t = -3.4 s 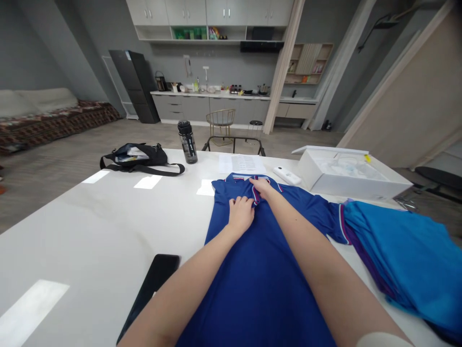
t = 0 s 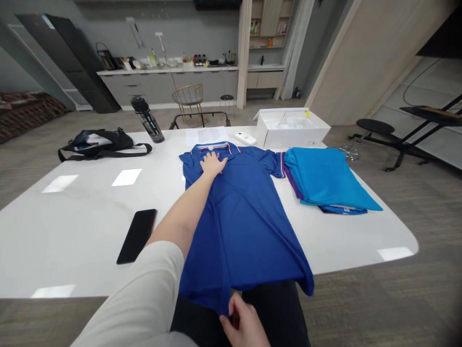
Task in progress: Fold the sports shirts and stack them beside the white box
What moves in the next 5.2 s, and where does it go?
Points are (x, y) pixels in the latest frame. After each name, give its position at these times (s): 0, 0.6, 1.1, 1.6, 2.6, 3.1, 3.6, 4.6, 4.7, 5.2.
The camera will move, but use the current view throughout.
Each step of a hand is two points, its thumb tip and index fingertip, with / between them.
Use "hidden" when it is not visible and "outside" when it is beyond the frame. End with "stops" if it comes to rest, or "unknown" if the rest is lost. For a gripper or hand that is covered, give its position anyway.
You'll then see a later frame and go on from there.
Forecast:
royal blue polo shirt: (242, 207) (241, 207) (236, 208) (239, 207) (233, 207) (223, 205) (220, 206) (224, 197) (223, 199) (221, 196)
left hand: (226, 160)/(215, 154) (218, 140)/(214, 142) (221, 159)/(217, 155) (225, 161)/(222, 154) unknown

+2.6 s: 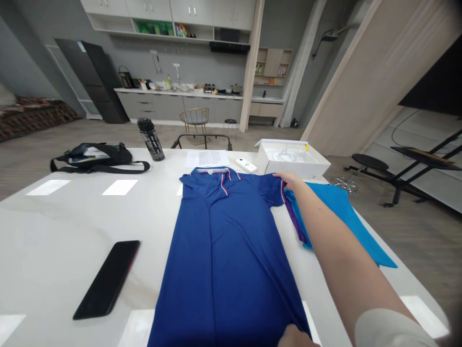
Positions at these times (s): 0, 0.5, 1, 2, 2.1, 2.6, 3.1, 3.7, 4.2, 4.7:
royal blue polo shirt: (227, 241) (217, 238) (213, 241) (219, 228) (218, 229) (215, 226) (215, 239) (210, 245) (206, 267) (207, 266)
right hand: (272, 174)/(273, 176) (233, 157)/(233, 156) (221, 184)/(221, 179) (235, 169)/(237, 169) (233, 173)/(236, 172) (230, 173)/(232, 167) (223, 192)/(225, 183) (219, 257)/(220, 237) outside outside/(223, 337)

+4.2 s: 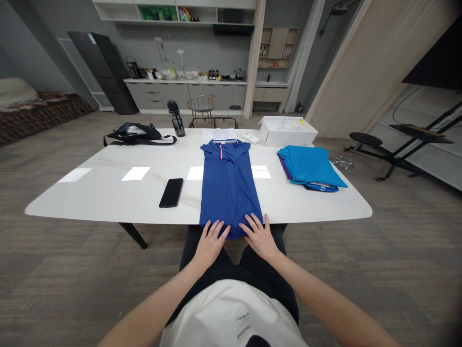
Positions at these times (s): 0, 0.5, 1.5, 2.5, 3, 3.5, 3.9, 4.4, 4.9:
royal blue polo shirt: (228, 185) (228, 184) (229, 186) (229, 172) (229, 151) (228, 164) (228, 167) (228, 163) (231, 140)
left hand: (223, 238)/(230, 226) (221, 229)/(232, 218) (220, 239)/(228, 224) (205, 201)/(214, 194) (216, 129)/(219, 130) (217, 145)/(217, 143) (212, 137)/(210, 140) (218, 139)/(217, 138) (212, 114)/(211, 115)
right hand: (245, 235)/(239, 224) (250, 226)/(239, 218) (256, 232)/(250, 230) (266, 199)/(259, 196) (243, 130)/(241, 133) (240, 139)/(242, 137) (236, 140)/(238, 140) (235, 144)/(238, 144) (250, 122)/(251, 120)

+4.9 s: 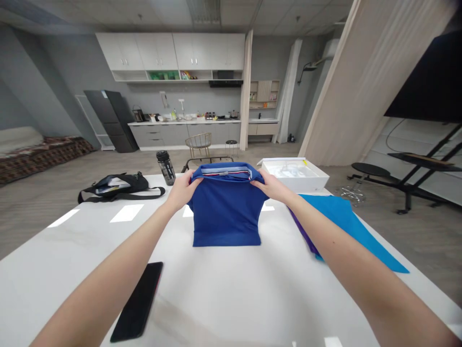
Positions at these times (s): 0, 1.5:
royal blue polo shirt: (227, 207) (337, 235)
left hand: (201, 177)/(201, 176) (289, 191)/(286, 188)
right hand: (251, 181)/(252, 177) (342, 193)/(345, 188)

